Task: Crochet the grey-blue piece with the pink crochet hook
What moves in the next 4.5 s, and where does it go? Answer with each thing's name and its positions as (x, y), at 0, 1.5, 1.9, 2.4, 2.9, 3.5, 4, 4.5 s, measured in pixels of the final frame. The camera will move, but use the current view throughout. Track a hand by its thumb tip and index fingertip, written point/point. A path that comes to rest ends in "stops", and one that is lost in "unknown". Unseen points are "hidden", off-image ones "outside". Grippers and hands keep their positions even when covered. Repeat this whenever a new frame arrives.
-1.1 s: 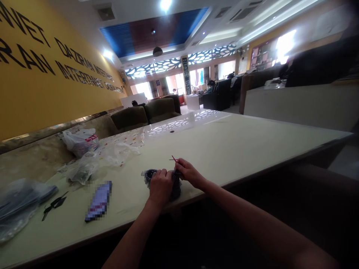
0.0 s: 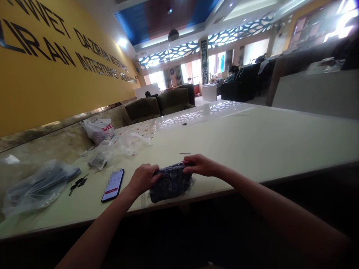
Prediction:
grey-blue crocheted piece: (171, 184) (163, 180) (166, 181) (168, 181) (166, 180) stops
pink crochet hook: (187, 163) (185, 163) (185, 164) (182, 163) (183, 158) (180, 157) (180, 159) (179, 161)
left hand: (160, 173)/(157, 175) (182, 184)/(186, 172) (177, 179)/(180, 170) (154, 168)/(156, 171) (148, 172)/(144, 181) (182, 167)/(181, 167) (174, 160)/(176, 162) (174, 167)/(174, 169)
right hand: (183, 169)/(192, 169) (177, 162)/(182, 166) (184, 170)/(183, 167) (181, 169)/(184, 168) (182, 164)/(185, 163) (181, 162)/(179, 162) (181, 164)/(179, 161) (181, 165)/(179, 164)

